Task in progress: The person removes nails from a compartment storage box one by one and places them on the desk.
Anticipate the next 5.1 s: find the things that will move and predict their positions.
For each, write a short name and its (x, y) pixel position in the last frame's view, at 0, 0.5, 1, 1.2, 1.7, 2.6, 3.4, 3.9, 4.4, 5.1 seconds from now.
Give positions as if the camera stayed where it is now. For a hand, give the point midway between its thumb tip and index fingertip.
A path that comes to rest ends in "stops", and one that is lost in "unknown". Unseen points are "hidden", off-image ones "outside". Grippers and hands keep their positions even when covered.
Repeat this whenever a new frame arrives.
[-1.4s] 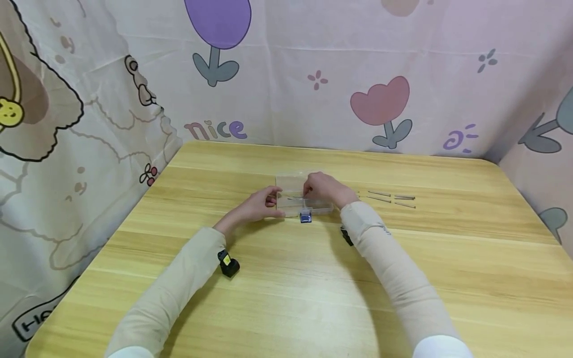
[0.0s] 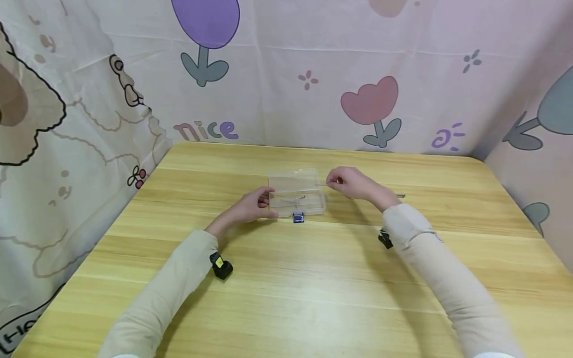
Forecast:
long silver nail: (325, 185) (349, 190) (376, 198) (387, 202) (397, 209) stops
right hand: (323, 185) (349, 191) (378, 199) (386, 203) (399, 210) (397, 211) (397, 212) (396, 211) (396, 211) (393, 196)

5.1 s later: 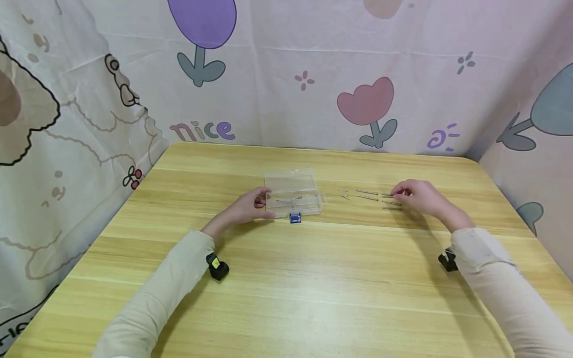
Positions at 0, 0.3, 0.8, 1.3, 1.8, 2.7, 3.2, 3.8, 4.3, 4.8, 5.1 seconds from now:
long silver nail: hidden hidden hidden hidden hidden (289, 199) (291, 195) (305, 188) (338, 191) (362, 197) (377, 201)
right hand: (389, 196) (361, 191) (308, 191) (293, 194) (289, 196) (291, 196) (291, 197) (303, 191) (337, 192) (362, 200) (378, 204)

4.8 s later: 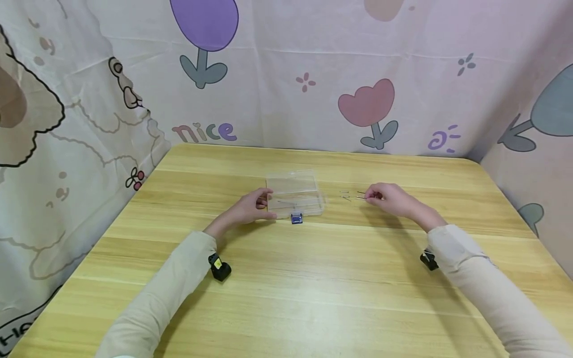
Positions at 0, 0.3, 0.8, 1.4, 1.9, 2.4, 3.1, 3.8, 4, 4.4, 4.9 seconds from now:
long silver nail: (364, 198) (378, 202) (392, 211) (395, 216) (395, 217) (395, 216) hidden hidden (396, 217) stops
right hand: (363, 200) (379, 205) (394, 215) (395, 218) (395, 219) (394, 219) (354, 205) (302, 190) (292, 193) (286, 198) (284, 201)

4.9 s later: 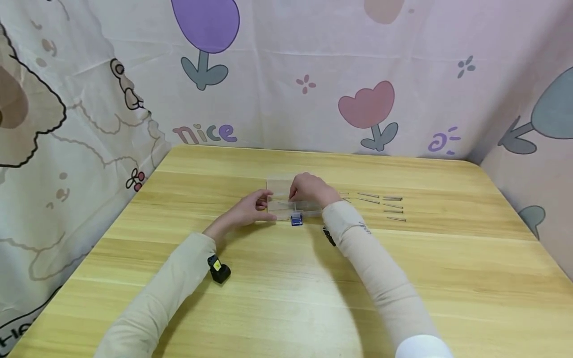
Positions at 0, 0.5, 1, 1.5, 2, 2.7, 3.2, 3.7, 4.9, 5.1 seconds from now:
long silver nail: (286, 203) (287, 201) (287, 201) (288, 200) (288, 200) (303, 190) (345, 194) (374, 208) (398, 225) (398, 226)
right hand: (284, 202) (283, 201) (283, 200) (284, 199) (284, 199) (302, 192) (345, 195) (374, 209) (400, 227) (400, 228)

